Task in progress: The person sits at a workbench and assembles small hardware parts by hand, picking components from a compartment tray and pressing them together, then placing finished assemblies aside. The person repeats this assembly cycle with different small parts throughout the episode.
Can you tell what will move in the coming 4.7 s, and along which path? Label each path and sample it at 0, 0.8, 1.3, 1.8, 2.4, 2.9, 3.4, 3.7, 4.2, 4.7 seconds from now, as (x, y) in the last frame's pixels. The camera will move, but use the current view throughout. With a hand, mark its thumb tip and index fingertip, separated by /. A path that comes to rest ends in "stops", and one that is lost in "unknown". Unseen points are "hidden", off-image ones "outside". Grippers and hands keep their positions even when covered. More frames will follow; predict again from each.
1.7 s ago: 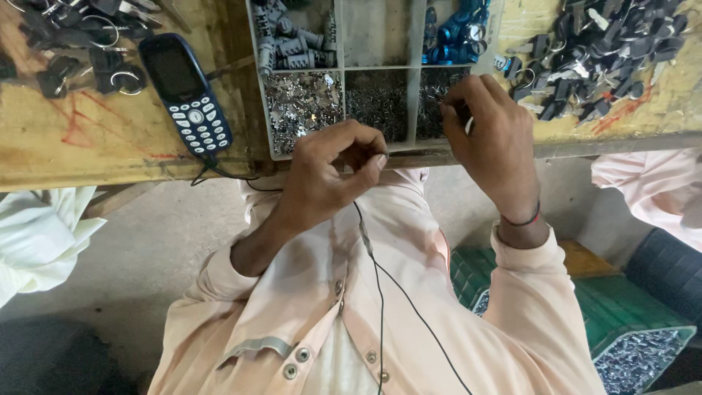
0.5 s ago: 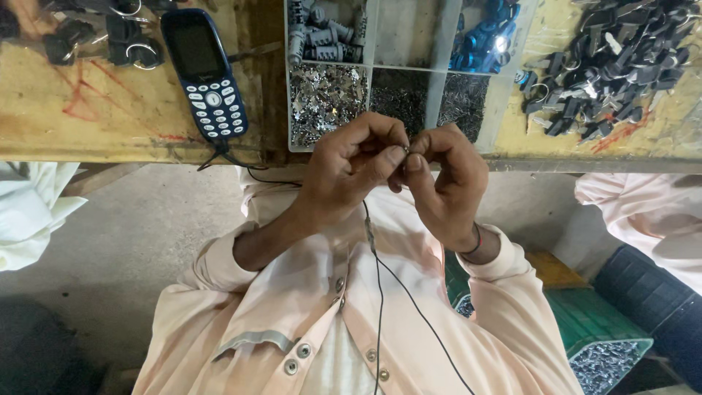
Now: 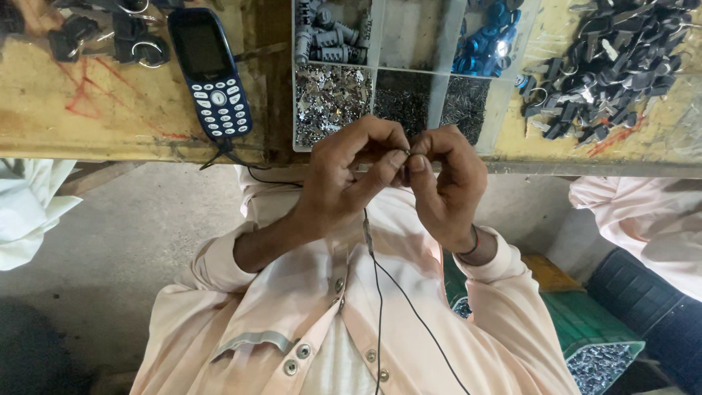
grey lock cylinder: hidden hidden (380, 123) (388, 156) (390, 161) (387, 161) (399, 166) (403, 142) (414, 156) (407, 158)
blue metal cap: hidden hidden hidden hidden hidden hidden hidden (497, 38) (433, 154) (419, 158)
small metal lock shutter: (407, 154) (383, 153) (362, 142) (380, 159) hidden hidden hidden hidden hidden hidden
left hand: (396, 157)/(399, 149) (375, 161)/(383, 151) (354, 151)/(362, 145) (378, 163)/(371, 161) (383, 170)/(374, 165) (383, 171)/(377, 161) (388, 169)/(395, 160) (398, 155)/(399, 148) (401, 174)/(409, 160) (397, 176)/(398, 167)
right hand: (420, 155)/(419, 153) (398, 139)/(400, 125) (389, 118)/(378, 96) (401, 149)/(393, 136) (404, 160)/(402, 148) (402, 169)/(402, 153) unknown

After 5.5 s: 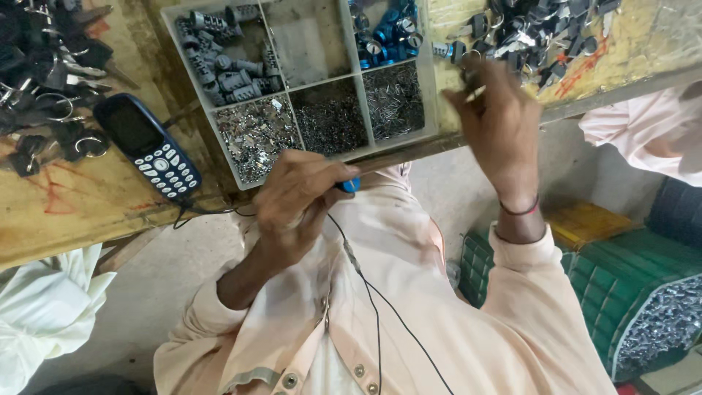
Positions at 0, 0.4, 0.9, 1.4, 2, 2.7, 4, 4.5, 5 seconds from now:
blue metal cap: (350, 184) (369, 176) (358, 166) (355, 159) hidden hidden hidden hidden hidden
black keys on ring with blue-capped lock: (463, 57) (465, 86) (370, 138) (329, 152) hidden hidden hidden hidden hidden
small metal lock shutter: hidden hidden hidden hidden hidden hidden (334, 143) (342, 154) (347, 156)
left hand: (351, 189)/(351, 171) (364, 180)/(366, 159) (355, 177)/(347, 154) (355, 177)/(348, 155) (278, 137)/(268, 139) (270, 145)/(270, 130) (327, 149)/(328, 134) (333, 157)/(337, 151) (343, 161)/(341, 151)
right hand: (429, 114)/(433, 90) (462, 92)/(475, 79) (382, 161)/(410, 141) (359, 194)/(360, 136) (343, 128)/(351, 113) (354, 110)/(355, 105) (360, 131)/(354, 122) (366, 138)/(368, 129) (405, 106)/(405, 99)

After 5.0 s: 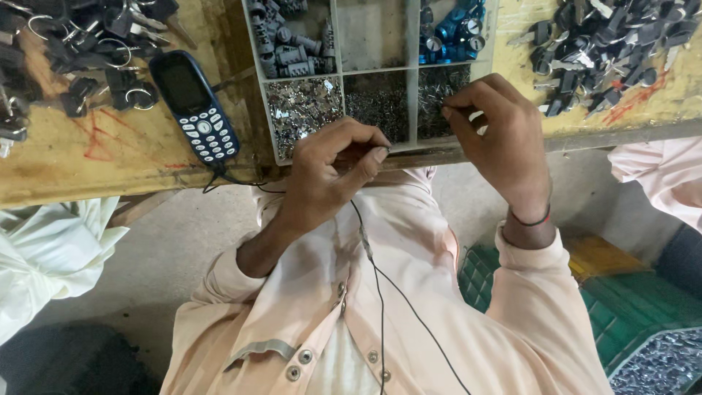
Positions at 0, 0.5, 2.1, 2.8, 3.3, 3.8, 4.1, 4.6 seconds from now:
grey lock cylinder: hidden hidden hidden hidden (374, 119) (370, 143) (367, 148) (373, 136)
small metal lock shutter: (386, 149) (398, 146) (354, 135) (357, 141) (359, 140) (363, 145) hidden hidden
left hand: (382, 153)/(381, 144) (393, 151)/(394, 142) (347, 142)/(357, 134) (347, 139)/(355, 134) (348, 139)/(355, 135) (361, 150)/(353, 150) (363, 150)/(354, 151) (354, 136)/(351, 141)
right hand: (450, 109)/(452, 102) (431, 146)/(444, 138) (320, 48)/(332, 30) (345, 18)/outside (379, 125)/(361, 102) (385, 139)/(370, 125) (386, 149)/(367, 131) (384, 139)/(382, 119)

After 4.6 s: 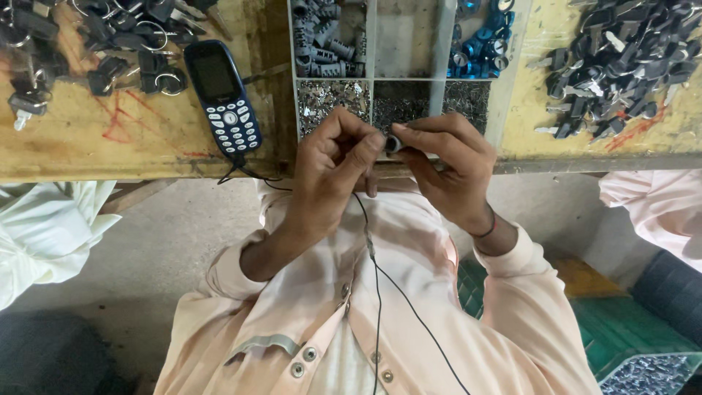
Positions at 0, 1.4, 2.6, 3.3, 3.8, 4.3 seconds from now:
grey lock cylinder: (392, 143) (413, 157) (406, 161) hidden hidden hidden
blue metal cap: hidden (442, 119) (418, 153) hidden hidden hidden
grey lock cylinder: hidden hidden hidden (421, 91) (382, 108) (382, 108)
left hand: (376, 140)/(371, 145) (393, 177)/(408, 163) (391, 179)/(387, 175) (368, 139)/(359, 122) (170, 101)/(159, 99) (344, 151)/(342, 139)
right hand: (401, 146)/(403, 127) (469, 105)/(464, 104) (438, 148)/(444, 142) (430, 107)/(425, 88) (405, 133)/(409, 124) (420, 131)/(422, 122)

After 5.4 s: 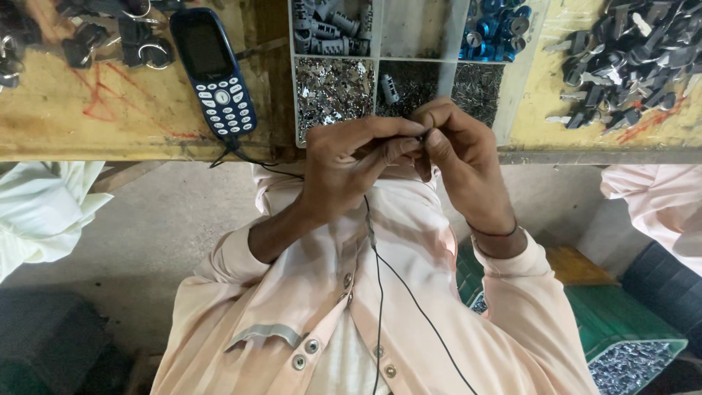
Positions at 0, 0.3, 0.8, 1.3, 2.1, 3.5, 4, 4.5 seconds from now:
small metal lock shutter: (422, 137) (414, 123) (416, 135) (405, 129) (404, 137) (409, 145) (388, 133) (408, 142)
left hand: (409, 142)/(414, 124) (402, 130)/(404, 114) (403, 138)/(409, 123) (395, 132)/(398, 120) (400, 151)/(398, 132) (405, 151)/(404, 137) (384, 134)/(386, 127) (398, 143)/(407, 139)
right hand: (432, 133)/(420, 138) (430, 124)/(416, 130) (423, 133)/(405, 141) (421, 124)/(422, 111) (414, 142)/(415, 126) (418, 141)/(421, 123) (472, 111)/(484, 103) (415, 153)/(425, 140)

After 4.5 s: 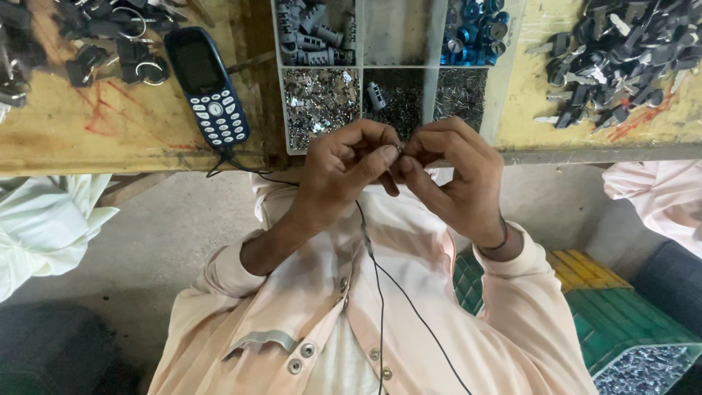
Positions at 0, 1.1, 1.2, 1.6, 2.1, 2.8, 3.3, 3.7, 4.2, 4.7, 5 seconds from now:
grey lock cylinder: (376, 95) (376, 95) (376, 95) (376, 95) (376, 95) (376, 95) (376, 95) (376, 95) (376, 95) (419, 113) (402, 174)
small metal lock shutter: (398, 148) (395, 167) (393, 161) (396, 165) (392, 160) (393, 163) (391, 177) (389, 190) (386, 203) (388, 183) (393, 182)
left hand: (388, 150)/(397, 145) (385, 172)/(388, 165) (383, 166)/(385, 159) (386, 168)/(387, 156) (383, 164)/(387, 155) (383, 165)/(387, 156) (386, 179)/(389, 174) (379, 193)/(380, 183) (375, 205)/(379, 193) (379, 188)/(386, 178) (385, 185)/(388, 180)
right hand: (406, 158)/(415, 145) (403, 173)/(414, 146) (402, 168)/(411, 151) (409, 161)/(418, 152) (399, 167)/(407, 156) (398, 166)/(403, 157) (397, 174)/(404, 171) (391, 186)/(395, 176) (401, 191)/(401, 176) (429, 129)/(420, 110) (404, 180)/(410, 154)

